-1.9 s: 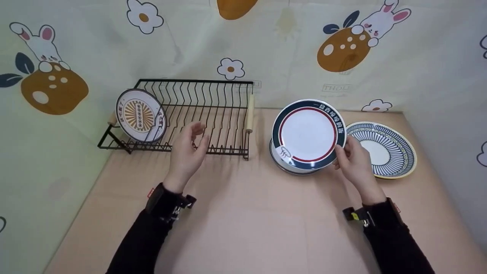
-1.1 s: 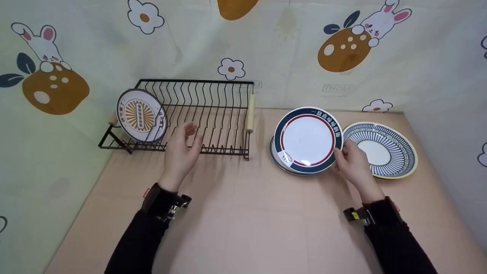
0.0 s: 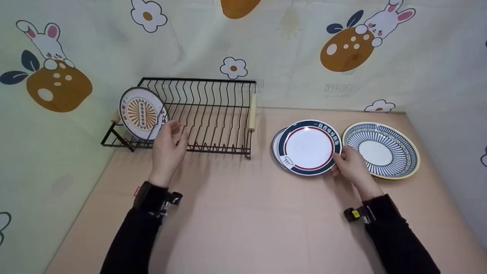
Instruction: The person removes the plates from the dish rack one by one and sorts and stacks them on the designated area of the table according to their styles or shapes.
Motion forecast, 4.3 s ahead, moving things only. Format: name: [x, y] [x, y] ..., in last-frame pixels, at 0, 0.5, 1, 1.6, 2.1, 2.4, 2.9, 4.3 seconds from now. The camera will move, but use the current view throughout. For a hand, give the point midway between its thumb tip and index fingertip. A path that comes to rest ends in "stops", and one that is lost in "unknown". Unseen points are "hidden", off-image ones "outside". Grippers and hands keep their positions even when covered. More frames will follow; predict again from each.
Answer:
left hand: [179, 129] [171, 128] [160, 128] [139, 124] [129, 122] [126, 121] [123, 122] [120, 124]
right hand: [332, 156] [332, 158] [329, 159] [333, 152] [332, 151] [334, 150] [333, 149] [322, 150]

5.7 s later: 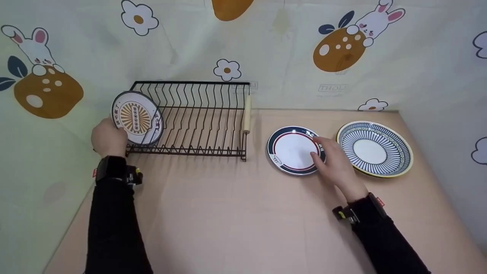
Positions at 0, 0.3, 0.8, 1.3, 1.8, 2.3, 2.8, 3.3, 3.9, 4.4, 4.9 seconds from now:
white plate with orange sunburst pattern: [137, 118] [136, 118] [130, 112] [123, 104] [134, 96] [150, 92] [167, 93] [184, 97] [204, 103] [218, 108] [235, 116]
left hand: [115, 131] [113, 129] [105, 124] [98, 118] [108, 112] [122, 109] [138, 110] [153, 113] [171, 116] [185, 120] [200, 124]
right hand: [310, 148] [309, 148] [308, 147] [309, 145] [308, 141] [308, 141] [309, 141] [307, 142] [303, 143] [301, 143] [299, 143]

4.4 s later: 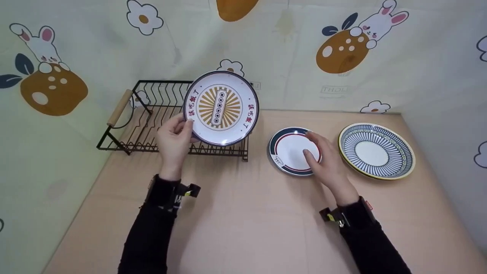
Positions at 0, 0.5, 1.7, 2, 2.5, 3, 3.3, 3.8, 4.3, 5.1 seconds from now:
white plate with orange sunburst pattern: [221, 108] [237, 116] [267, 132] [271, 135] [278, 137] [289, 137] [292, 138] [297, 141] [302, 143] [305, 151]
left hand: [188, 119] [203, 124] [231, 135] [235, 137] [244, 142] [235, 140] [230, 143] [225, 148] [217, 154] [201, 157]
right hand: [303, 144] [301, 144] [296, 144] [299, 146] [307, 147] [317, 147] [319, 148] [324, 149] [328, 153] [329, 158]

